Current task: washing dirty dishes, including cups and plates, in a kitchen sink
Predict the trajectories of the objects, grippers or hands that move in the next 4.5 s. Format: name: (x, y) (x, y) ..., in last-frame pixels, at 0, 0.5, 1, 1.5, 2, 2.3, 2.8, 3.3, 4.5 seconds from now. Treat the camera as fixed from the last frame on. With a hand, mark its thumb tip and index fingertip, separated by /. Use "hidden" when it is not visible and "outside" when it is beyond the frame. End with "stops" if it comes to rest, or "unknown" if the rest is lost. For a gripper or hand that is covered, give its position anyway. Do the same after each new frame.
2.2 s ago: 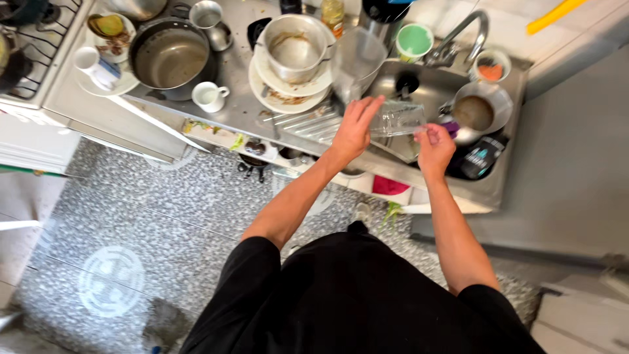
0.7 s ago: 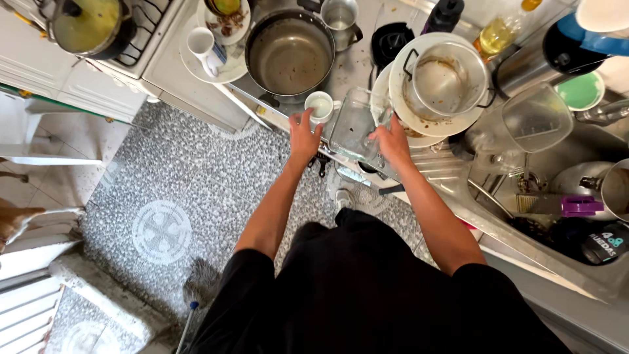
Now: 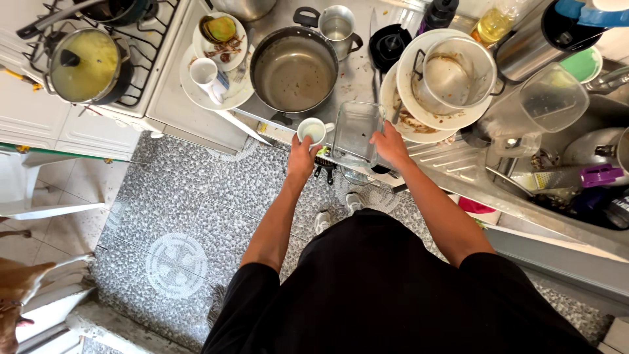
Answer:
clear rectangular glass container: (357, 133) (346, 118) (347, 110) stops
small white cup: (312, 132) (288, 149) (314, 140) (461, 189) (577, 193) (579, 184) (626, 164) (615, 156) (619, 149)
left hand: (322, 145)/(311, 144) (299, 161)/(288, 159) (319, 159)/(308, 154) (451, 211)/(459, 181) (576, 192)/(559, 175) (589, 178)/(568, 169) outside/(619, 160) (628, 151)/(609, 150) outside
right hand: (371, 138)/(375, 128) (358, 122)/(369, 121) (361, 126)/(370, 129) (475, 199)/(469, 210) (609, 212)/(599, 216) outside outside outside (628, 150)/(623, 150)

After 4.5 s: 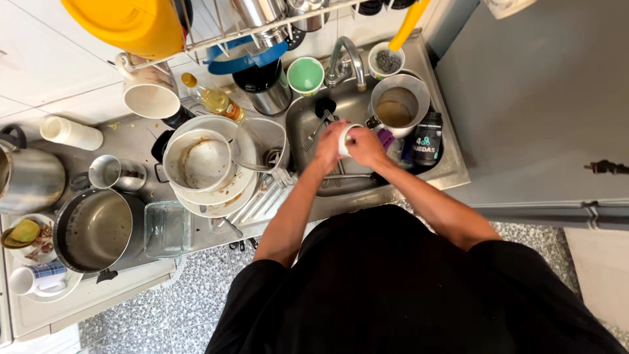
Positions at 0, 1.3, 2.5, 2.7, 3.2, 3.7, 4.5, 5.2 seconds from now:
small white cup: (348, 141) (352, 152) (358, 156) (357, 152) (360, 146) (364, 139) (369, 138) (353, 137)
orange sponge: hidden (355, 150) (367, 140) (375, 128) (383, 138) (380, 130) (376, 152) (371, 151)
left hand: (344, 120)/(349, 123) (348, 132)/(357, 146) (354, 127)/(366, 136) (353, 126)/(362, 137) (344, 126)/(345, 140) (354, 128)/(360, 137) (353, 130)/(354, 139) (333, 133)/(336, 138)
right hand: (344, 143)/(344, 144) (368, 157)/(356, 156) (367, 171)/(370, 164) (370, 166)/(374, 151) (380, 145)/(382, 133) (366, 150)/(372, 134) (369, 153)/(371, 146) (378, 147)/(380, 140)

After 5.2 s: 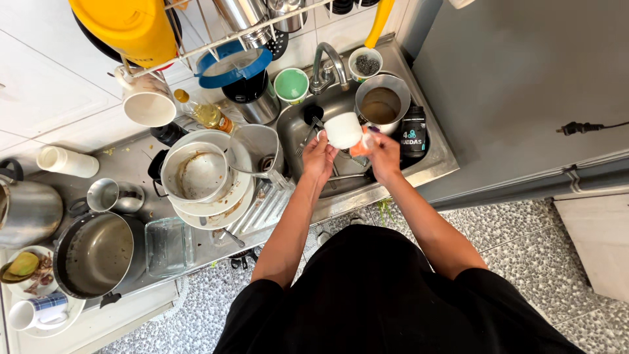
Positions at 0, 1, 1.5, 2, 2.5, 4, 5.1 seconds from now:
small white cup: (343, 131) (350, 130) (350, 137) (346, 125) (348, 113) (345, 108) (344, 104)
orange sponge: (362, 145) (370, 146) (368, 148) (376, 105) (358, 61) (365, 65) (365, 65)
left hand: (324, 128)/(327, 134) (335, 135)/(336, 141) (334, 140)/(333, 146) (338, 127)/(332, 133) (343, 116)/(337, 123) (337, 104)/(334, 112) (361, 111)/(335, 95)
right hand: (367, 137)/(369, 131) (368, 149)/(371, 142) (372, 137)/(367, 135) (378, 98)/(378, 93) (358, 63)/(361, 52) (345, 96)/(343, 96) (357, 94)/(354, 97)

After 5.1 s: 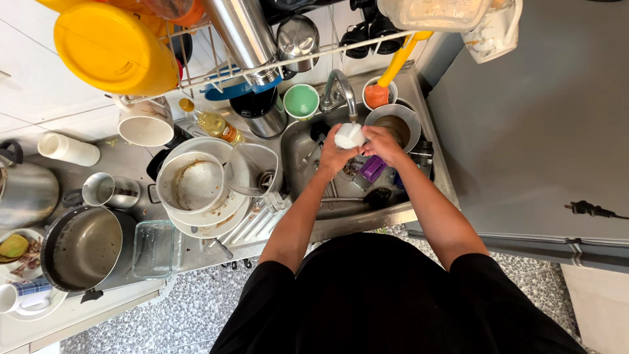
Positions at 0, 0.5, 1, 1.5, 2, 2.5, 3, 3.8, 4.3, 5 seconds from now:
small white cup: (349, 136) (351, 134) (350, 129) (351, 136) (363, 135) (360, 130) (353, 134) (348, 140) (352, 139) (356, 138)
left hand: (365, 148)/(342, 126) (361, 151)/(340, 119) (352, 129)/(335, 121) (342, 120)/(344, 126) (349, 126)/(359, 128) (354, 123)/(351, 125) (328, 122)/(354, 127) (335, 131)/(337, 136) (346, 134)/(339, 127) (360, 132)/(346, 122)
right hand: (364, 127)/(361, 128) (359, 128)/(358, 130) (365, 123)/(362, 127) (357, 149)/(353, 143) (368, 129)/(376, 139) (365, 133)/(372, 143) (364, 131)/(366, 147) (359, 136)/(356, 139) (351, 130)/(359, 136) (365, 122)/(355, 148)

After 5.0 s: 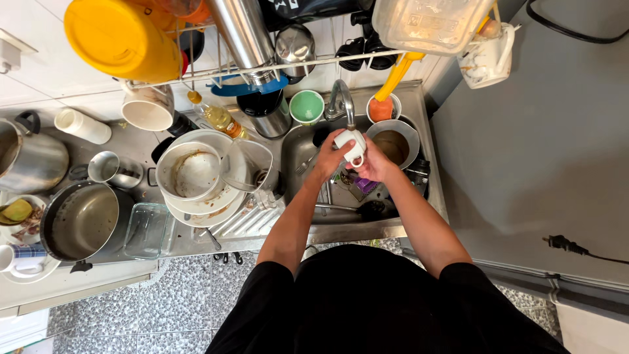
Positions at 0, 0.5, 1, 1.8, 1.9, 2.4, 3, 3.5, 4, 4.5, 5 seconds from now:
small white cup: (351, 146) (349, 145) (349, 147) (345, 140) (344, 140) (340, 144) (340, 159) (326, 181) (283, 157) (118, 170) outside
left hand: (355, 140)/(344, 129) (361, 157)/(339, 126) (337, 138)/(338, 140) (335, 131)/(333, 129) (334, 131)/(331, 130) (345, 143)/(324, 133) (342, 175)/(337, 142) (328, 192)/(323, 167) (283, 178)/(263, 138) (111, 190)/(67, 153) (31, 159)/outside
right hand: (361, 131)/(349, 155) (358, 129)/(353, 142) (358, 130)/(353, 146) (347, 113)/(349, 111) (349, 109)/(354, 108) (353, 130)/(352, 133) (327, 175)/(341, 140) (311, 201)/(331, 161) (289, 204)/(301, 150) (138, 181)/(137, 167) outside

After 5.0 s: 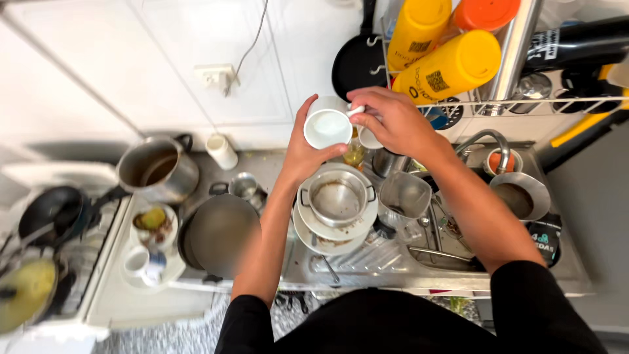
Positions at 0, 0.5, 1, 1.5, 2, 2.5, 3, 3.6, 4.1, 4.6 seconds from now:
small white cup: (327, 126) (342, 89) (349, 86) (352, 87) (355, 93) (352, 95) (362, 102) hidden hidden hidden
left hand: (349, 151)/(313, 96) (329, 74)/(336, 66) (341, 74)/(342, 65) (347, 78)/(353, 70) (354, 90)/(362, 84) (344, 83)/(352, 78) (348, 107)/(344, 83) (374, 209)/(368, 204) (341, 281)/(339, 284) (319, 259)/(318, 260)
right hand: (351, 115)/(353, 107) (366, 72)/(356, 62) (374, 85)/(361, 62) (378, 85)/(365, 73) (377, 94)/(367, 83) (369, 92)/(361, 91) (384, 107)/(375, 104) (458, 210)/(450, 212) (385, 273)/(380, 271) (358, 252)/(357, 254)

